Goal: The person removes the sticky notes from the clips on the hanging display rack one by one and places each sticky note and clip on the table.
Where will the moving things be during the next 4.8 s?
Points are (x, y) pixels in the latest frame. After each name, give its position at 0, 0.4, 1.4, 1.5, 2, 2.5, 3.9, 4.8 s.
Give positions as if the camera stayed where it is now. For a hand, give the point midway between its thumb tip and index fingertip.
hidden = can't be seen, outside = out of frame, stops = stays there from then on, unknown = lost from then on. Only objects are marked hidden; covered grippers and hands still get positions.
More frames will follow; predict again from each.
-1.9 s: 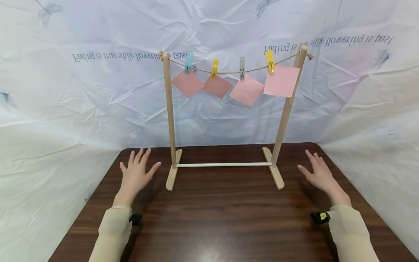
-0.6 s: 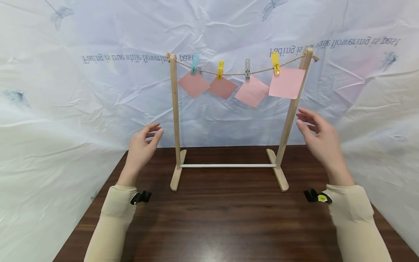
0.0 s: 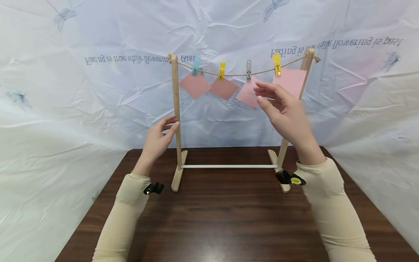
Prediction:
left hand: (178, 119) (185, 109) (194, 101) (193, 99) (191, 94) (191, 96) (193, 99) (192, 99)
right hand: (260, 90) (240, 65) (206, 50) (203, 50) (197, 56) (196, 51) (196, 54) (198, 47)

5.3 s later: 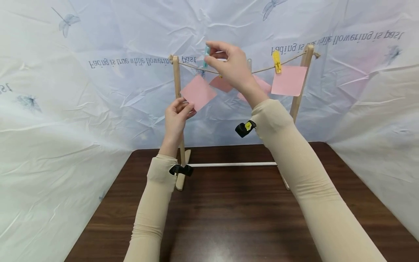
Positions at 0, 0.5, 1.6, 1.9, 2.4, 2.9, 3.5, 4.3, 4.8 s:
pink sticky note: (198, 92) (183, 99) (151, 130) (153, 139) (156, 151) (159, 161) (164, 172) (167, 181) (169, 181)
teal clothespin: (206, 57) (240, 56) (316, 99) (316, 115) (307, 138) (301, 156) (297, 173) (296, 179) (294, 179)
left hand: (193, 100) (175, 104) (140, 134) (143, 143) (147, 154) (150, 164) (155, 173) (159, 182) (160, 183)
right hand: (206, 49) (239, 44) (320, 89) (318, 109) (309, 130) (302, 150) (298, 167) (297, 172) (295, 172)

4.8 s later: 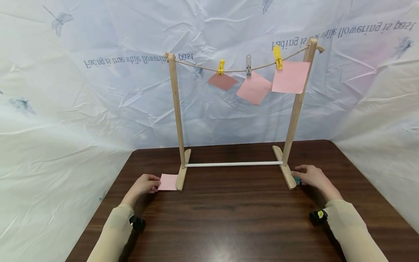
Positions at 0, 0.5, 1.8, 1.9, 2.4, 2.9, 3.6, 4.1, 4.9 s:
left hand: (160, 183) (161, 183) (162, 182) (162, 181) (163, 165) (169, 149) (187, 131) (194, 115) (202, 84)
right hand: (298, 171) (298, 171) (299, 172) (300, 172) (305, 160) (303, 142) (293, 121) (292, 101) (268, 64)

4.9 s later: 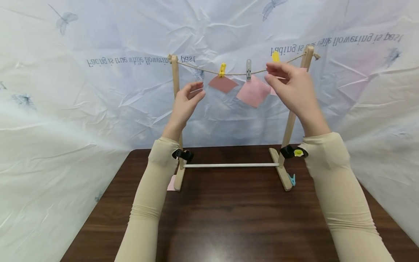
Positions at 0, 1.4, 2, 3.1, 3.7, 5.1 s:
pink sticky note: (223, 84) (224, 91) (225, 93) (223, 96) (222, 97) (163, 101)
yellow clothespin: (222, 71) (222, 71) (222, 72) (224, 66) (229, 64) (296, 76)
left hand: (204, 85) (213, 92) (213, 94) (212, 94) (211, 96) (149, 102)
right hand: (268, 68) (227, 60) (223, 62) (227, 56) (232, 52) (301, 63)

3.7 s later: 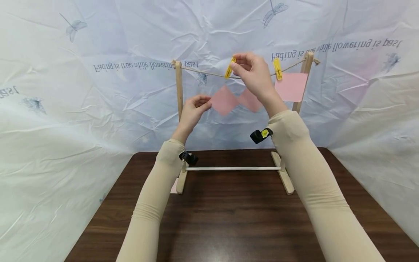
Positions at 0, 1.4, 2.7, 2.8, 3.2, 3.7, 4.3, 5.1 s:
pink sticky note: (224, 100) (167, 105) (133, 154) (132, 157) (131, 159) (138, 162) (143, 168) (146, 179)
yellow clothespin: (230, 68) (296, 80) (338, 149) (339, 153) (332, 155) (322, 159) (314, 169) (310, 184)
left hand: (213, 99) (154, 105) (122, 161) (119, 164) (120, 166) (127, 169) (133, 174) (134, 185)
right hand: (233, 58) (300, 67) (347, 141) (345, 144) (341, 147) (328, 151) (319, 161) (313, 180)

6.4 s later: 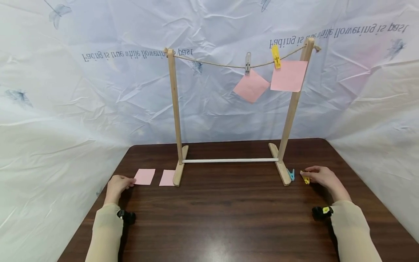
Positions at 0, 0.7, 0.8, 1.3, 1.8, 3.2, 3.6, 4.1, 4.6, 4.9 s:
left hand: (132, 185) (133, 186) (132, 186) (132, 186) (131, 182) (144, 122) (153, 106) (176, 96) (204, 95) (216, 96)
right hand: (309, 172) (309, 172) (309, 172) (309, 172) (310, 170) (301, 136) (292, 132) (287, 121) (285, 92) (283, 64)

